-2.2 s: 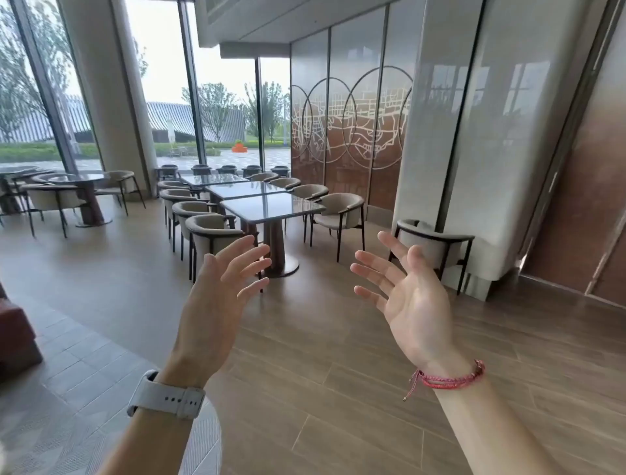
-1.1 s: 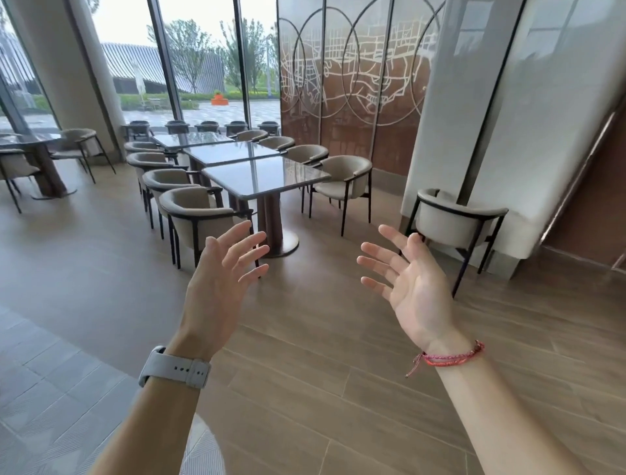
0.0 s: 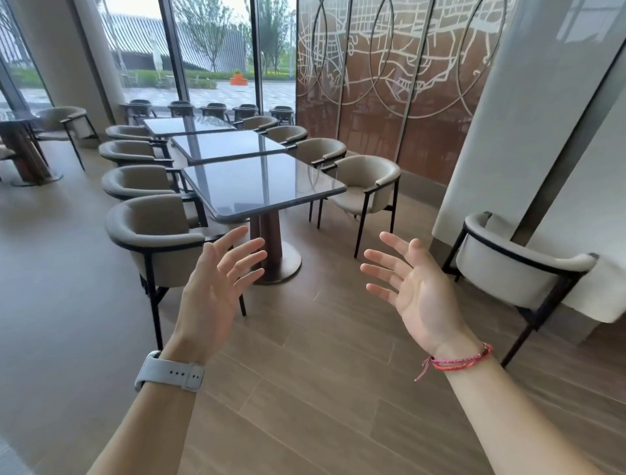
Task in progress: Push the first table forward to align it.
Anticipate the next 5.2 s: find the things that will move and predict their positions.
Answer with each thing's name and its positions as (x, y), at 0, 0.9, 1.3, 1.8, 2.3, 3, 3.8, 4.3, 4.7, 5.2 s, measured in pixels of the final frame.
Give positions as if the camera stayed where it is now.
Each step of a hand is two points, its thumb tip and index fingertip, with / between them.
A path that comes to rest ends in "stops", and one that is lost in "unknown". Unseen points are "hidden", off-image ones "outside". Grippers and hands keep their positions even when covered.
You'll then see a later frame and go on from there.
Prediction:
square grey stone-top pedestal table: (260, 183) (260, 183) (260, 183) (260, 183) (260, 183) (260, 183) (266, 187) (269, 191) stops
left hand: (211, 241)/(248, 228) (315, 152)/(320, 158) (327, 142)/(326, 151) (292, 148)/(298, 150) (294, 150)/(297, 153) (300, 157)/(301, 161) (294, 195)/(286, 195) (294, 196)/(284, 195) (293, 197)/(287, 194) (298, 195)/(290, 194)
right hand: (409, 240)/(380, 236) (384, 158)/(371, 162) (376, 150)/(365, 155) (342, 147)/(332, 153) (331, 146)/(323, 153) (329, 153)/(323, 159) (306, 194)/(305, 189) stops

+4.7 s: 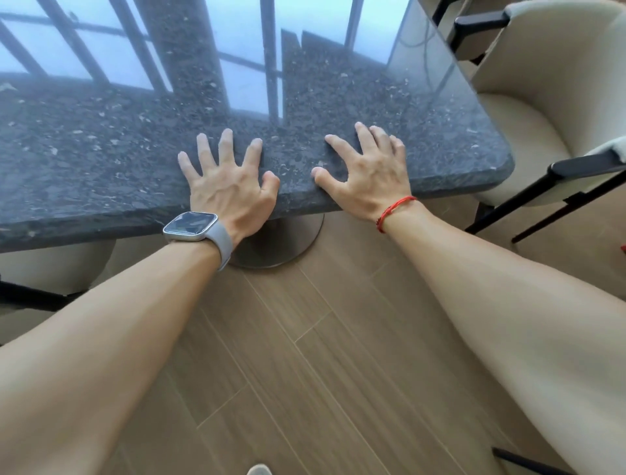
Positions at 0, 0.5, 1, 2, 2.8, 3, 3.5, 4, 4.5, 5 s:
square grey stone-top pedestal table: (235, 69) (254, 74) (257, 73) (259, 63) (264, 42) (263, 40) (267, 33) (258, 38) (201, 11) (211, 12)
left hand: (265, 172)/(253, 141) (282, 173)/(261, 144) (283, 171)/(261, 142) (292, 162)/(268, 136) (305, 147)/(279, 125) (308, 144)/(280, 124) (313, 134)/(287, 118) (313, 136)/(289, 114) (318, 139)/(296, 116) (236, 142)/(228, 133)
right hand: (317, 167)/(332, 137) (336, 160)/(344, 136) (338, 162)/(343, 141) (343, 151)/(347, 132) (355, 133)/(355, 115) (356, 130)/(355, 114) (363, 118)/(360, 101) (364, 118)/(362, 101) (338, 129)/(353, 112) (300, 112)/(319, 84)

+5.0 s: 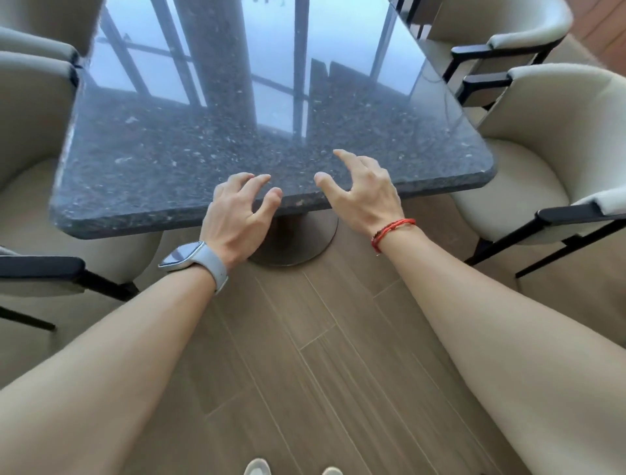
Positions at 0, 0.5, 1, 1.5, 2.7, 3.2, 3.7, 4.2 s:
square grey stone-top pedestal table: (259, 83) (259, 83) (259, 83) (241, 102) (242, 110) (242, 109) (239, 101) (231, 99)
left hand: (275, 189)/(268, 177) (134, 214)/(122, 198) (140, 194)/(123, 175) (153, 193)/(130, 171) (150, 190)/(133, 180) (141, 183)/(127, 175) (134, 177)/(124, 168) (122, 168)/(113, 172)
right hand: (321, 170)/(336, 148) (227, 200)/(246, 174) (197, 183)/(219, 161) (198, 184)/(220, 160) (206, 181)/(226, 171) (199, 177)/(218, 167) (188, 173)/(210, 167) (177, 167)/(200, 178)

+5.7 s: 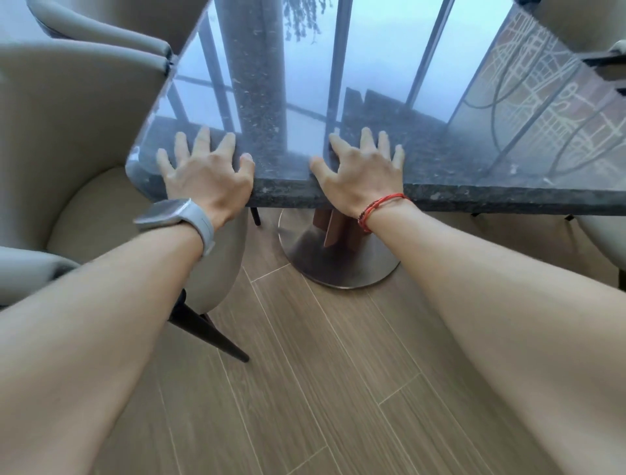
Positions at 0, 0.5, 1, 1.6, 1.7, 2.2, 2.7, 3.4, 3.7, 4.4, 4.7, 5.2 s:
square grey stone-top pedestal table: (357, 73) (384, 65) (384, 65) (385, 64) (383, 72) (387, 75) (387, 83) (396, 84) (398, 83) (399, 86) (393, 79) (407, 67)
left hand: (242, 156)/(231, 147) (411, 189)/(378, 146) (411, 193)/(376, 145) (424, 171)/(389, 144) (421, 170)/(385, 146) (418, 169)/(386, 144) (412, 161)/(380, 155) (415, 163)/(385, 146) (419, 161)/(388, 144) (421, 162)/(387, 144) (417, 164)/(384, 148) (339, 152)/(304, 137)
right hand: (315, 157)/(331, 149) (423, 189)/(441, 150) (427, 194)/(441, 152) (494, 163)/(502, 137) (485, 165)/(493, 143) (493, 165)/(497, 145) (505, 164)/(495, 146) (504, 166)/(496, 149) (504, 164)/(496, 148) (510, 164)/(499, 146) (507, 163)/(497, 151) (390, 152)/(404, 126)

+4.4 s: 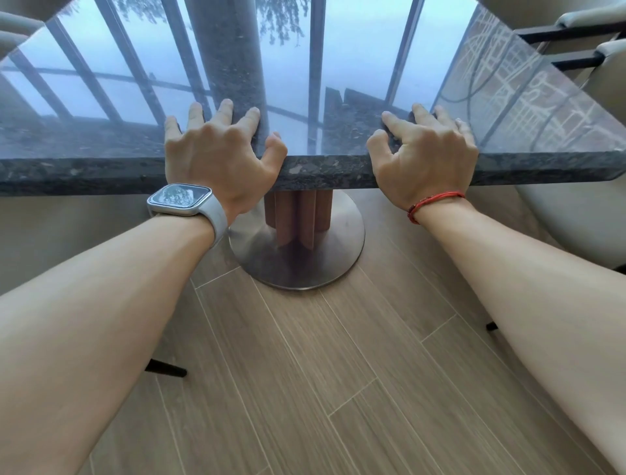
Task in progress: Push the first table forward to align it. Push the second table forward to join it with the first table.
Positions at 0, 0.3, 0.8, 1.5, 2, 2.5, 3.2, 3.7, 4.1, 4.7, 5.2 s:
square grey stone-top pedestal table: (284, 54) (273, 46) (278, 28) (246, 49) (243, 44) (253, 26) (285, 39) (281, 41) outside stops
left hand: (273, 133)/(251, 116) (272, 135)/(251, 122) (150, 119)/(134, 109) (97, 126)/(94, 119) (95, 125)/(95, 119) (241, 123)/(229, 103) (296, 131)/(271, 119) (296, 134)/(272, 119) (260, 60)/(270, 56) unknown
right hand: (384, 130)/(385, 115) (383, 131)/(385, 120) (222, 119)/(259, 92) (150, 122)/(197, 128) (156, 121)/(200, 136) (297, 117)/(318, 112) (373, 129)/(378, 118) (373, 128)/(379, 116) (390, 69)/(407, 45) unknown

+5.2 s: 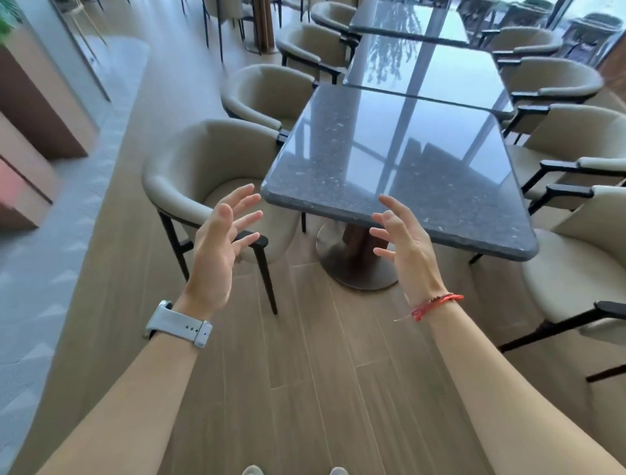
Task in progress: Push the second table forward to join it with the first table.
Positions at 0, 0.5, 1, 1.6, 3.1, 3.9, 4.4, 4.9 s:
left hand: (226, 203)/(253, 187) outside/(49, 196) outside outside outside outside/(226, 5) (238, 2)/(250, 17) (269, 50)/(276, 57)
right hand: (385, 212)/(376, 193) (175, 197)/(171, 180) (37, 147)/(46, 141) outside (141, 10)/(152, 10) (204, 20)/(217, 26) (222, 26)/(233, 32) (262, 67)/(270, 70)

